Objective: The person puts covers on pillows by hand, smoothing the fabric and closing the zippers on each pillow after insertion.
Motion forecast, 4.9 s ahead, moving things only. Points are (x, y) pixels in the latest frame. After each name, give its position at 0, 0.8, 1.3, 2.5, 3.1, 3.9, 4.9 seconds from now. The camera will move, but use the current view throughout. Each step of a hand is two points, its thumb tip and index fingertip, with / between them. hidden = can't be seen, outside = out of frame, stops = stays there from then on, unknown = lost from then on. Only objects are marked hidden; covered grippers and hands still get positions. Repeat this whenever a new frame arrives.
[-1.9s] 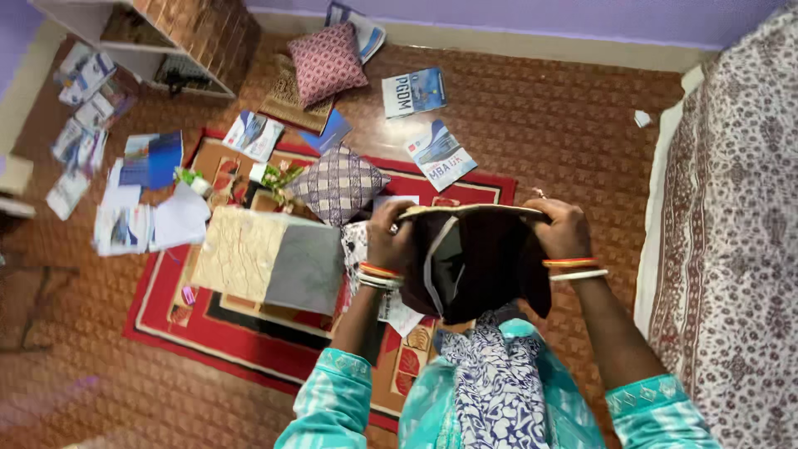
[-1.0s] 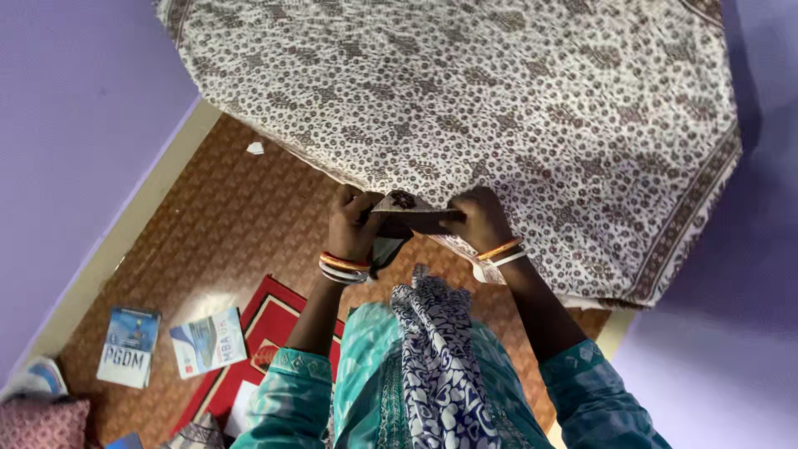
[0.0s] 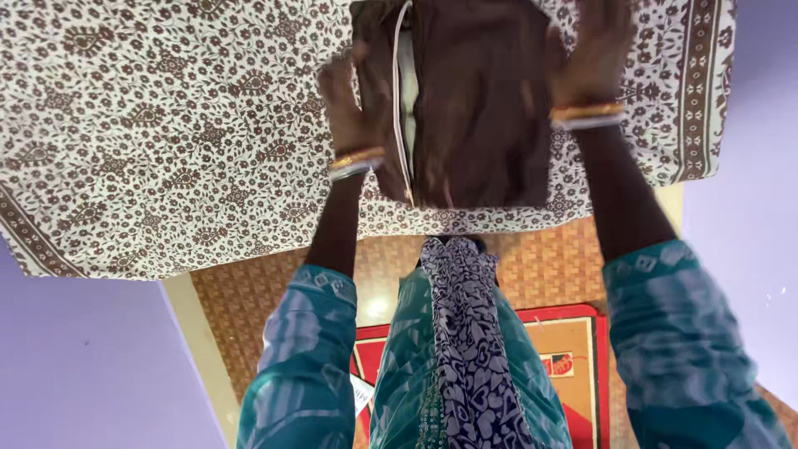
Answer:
brown zippered pillow cover: (455, 102) (455, 106) (461, 122) (453, 110) (485, 91) (482, 69) (459, 64)
left hand: (380, 85)/(361, 54) (459, 219)/(447, 199) (399, 191)/(385, 187) (491, 193)/(492, 154) (509, 133)/(501, 105) (466, 36)/outside (435, 81)/(433, 55)
right hand: (548, 54)/(557, 26) (486, 197)/(483, 186) (416, 190)/(402, 179) (510, 169)/(521, 142) (550, 98)/(556, 86) (473, 15)/outside (448, 76)/(446, 44)

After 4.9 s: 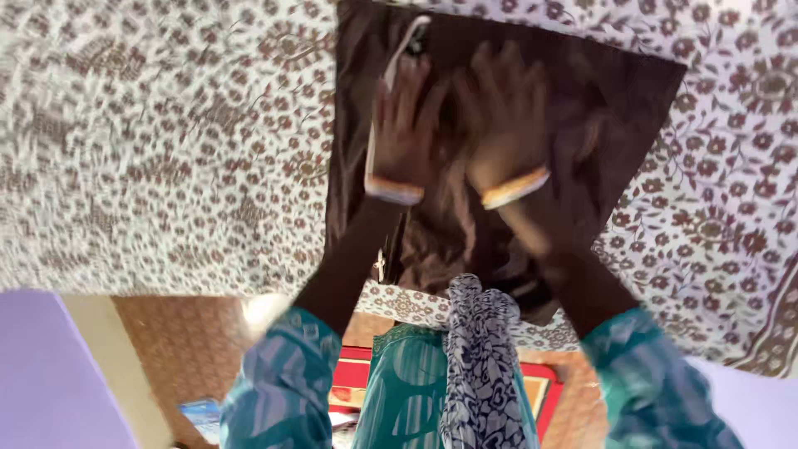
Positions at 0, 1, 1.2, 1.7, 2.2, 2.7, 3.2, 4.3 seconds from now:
brown zippered pillow cover: (480, 162) (424, 330) hidden hidden hidden hidden hidden hidden
black-and-white floral pillow: hidden outside outside outside (394, 419) (414, 420) outside outside
left hand: (434, 122)/(440, 81) (409, 393)/(386, 390) (431, 441)/(415, 448) outside outside outside outside outside
right hand: (457, 127)/(466, 73) (403, 393)/(377, 385) (418, 438)/(397, 434) outside outside outside/(387, 448) outside outside

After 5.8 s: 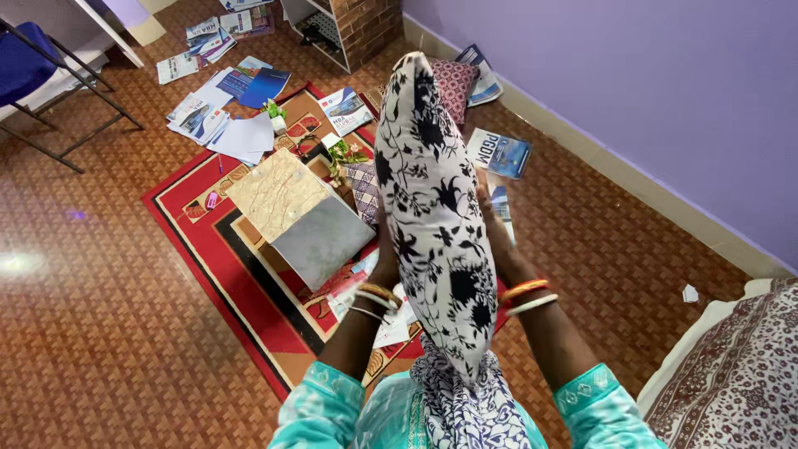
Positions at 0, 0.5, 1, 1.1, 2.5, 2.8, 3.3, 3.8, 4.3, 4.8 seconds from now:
black-and-white floral pillow: (434, 218) (448, 186) (473, 198) (471, 211) (499, 232) (532, 321) outside outside outside outside
left hand: (363, 186)/(392, 168) (390, 180)/(403, 157) (386, 179)/(391, 147) (380, 174)/(375, 131) (444, 191)/(449, 166) (512, 280)/(521, 238) outside outside outside outside
right hand: (518, 175)/(502, 156) (524, 174)/(492, 161) (515, 180)/(479, 170) (538, 162)/(502, 148) (582, 214)/(576, 186) (527, 323)/(620, 305) outside outside outside outside

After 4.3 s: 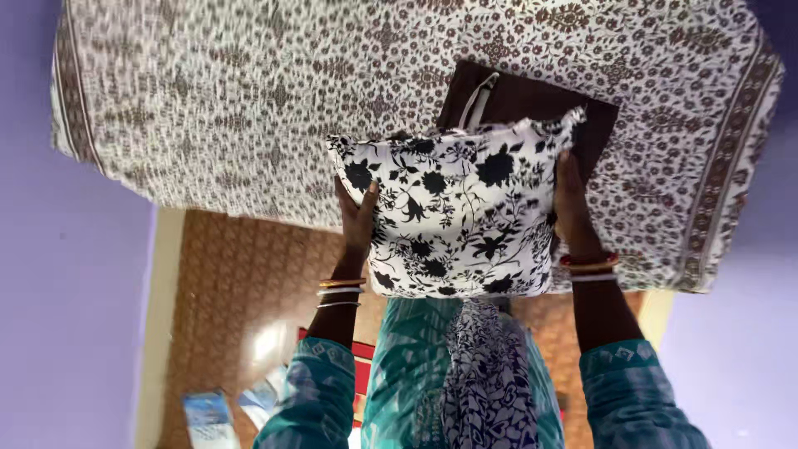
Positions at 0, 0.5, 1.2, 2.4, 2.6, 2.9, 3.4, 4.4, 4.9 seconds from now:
brown zippered pillow cover: (530, 110) (530, 110) (530, 110) (531, 164) (530, 173) (535, 175) (540, 150) (516, 170) (512, 181)
black-and-white floral pillow: (459, 212) (474, 176) (419, 141) (451, 110) (454, 110) (452, 114) (440, 119) (431, 127) (442, 126)
left hand: (377, 186)/(336, 174) (448, 115)/(434, 91) (392, 82)/(368, 60) (477, 116)/(489, 111) (481, 115)/(492, 110) (479, 121)/(491, 115) (481, 131)/(486, 123) (471, 130)/(482, 111) (428, 201)/(462, 170)
right hand: (563, 160)/(556, 159) (549, 198)/(561, 197) (491, 147)/(507, 168) (481, 141)/(497, 125) (487, 138)/(498, 128) (521, 130)/(527, 127) (503, 96)/(510, 90) (456, 215)/(472, 209) (453, 220)/(467, 221)

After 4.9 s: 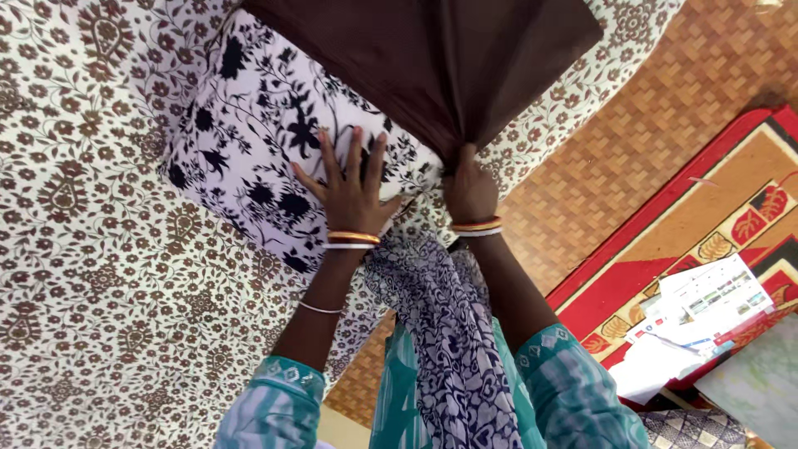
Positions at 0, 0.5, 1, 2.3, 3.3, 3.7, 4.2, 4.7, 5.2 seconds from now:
brown zippered pillow cover: (436, 50) (435, 67) (388, 44) (388, 5) (436, 76) (433, 62) (379, 26) (391, 52) (400, 71)
black-and-white floral pillow: (299, 137) (272, 149) (277, 152) (259, 106) (296, 146) (298, 136) (289, 125) (296, 91) (294, 99)
left hand: (408, 201)/(382, 136) (384, 175)/(405, 132) (285, 108)/(224, 68) (339, 114)/(295, 52) (328, 192)/(349, 157) (349, 172)/(364, 149) (340, 209)/(280, 239) (283, 204)/(265, 230) (379, 186)/(373, 190)
right hand: (453, 170)/(464, 151) (420, 207)/(420, 188) (309, 78)/(316, 67) (370, 104)/(378, 77) (403, 169)/(422, 171) (405, 181)/(414, 184) (350, 159)/(328, 133) unknown

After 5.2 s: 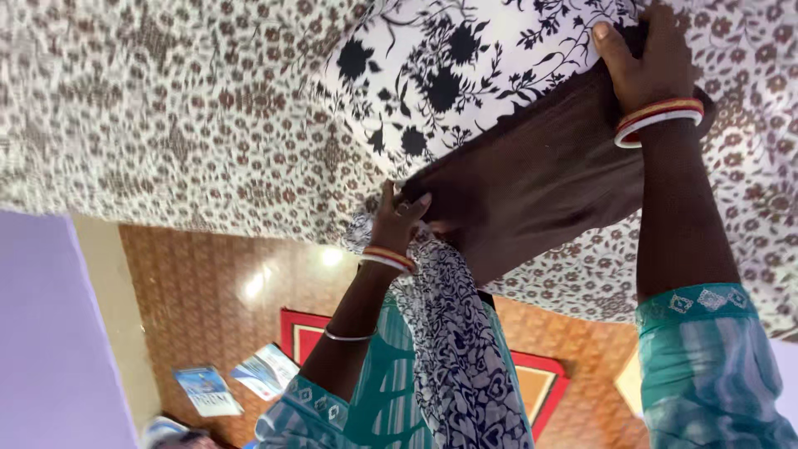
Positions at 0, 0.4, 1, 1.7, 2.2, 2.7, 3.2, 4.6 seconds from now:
brown zippered pillow cover: (536, 175) (522, 215) (478, 281) (501, 294) (439, 268) (445, 210) (447, 218) (443, 248)
black-and-white floral pillow: (468, 75) (505, 84) (516, 169) (518, 201) (532, 189) (551, 105) (533, 123) (539, 167)
left hand: (422, 197)/(408, 184) (394, 197)/(350, 172) (401, 235)/(392, 216) (421, 254)/(419, 254) (406, 192)/(417, 206) (476, 192)/(477, 178) (591, 265)/(592, 255) (468, 199)/(449, 198)
right hand: (598, 41)/(639, 18) (655, 143)/(668, 117) (559, 230)/(593, 194) (437, 159)/(476, 122) (467, 163)/(519, 130) (536, 177)/(549, 139) (664, 124)/(718, 80) (603, 171)/(611, 147)

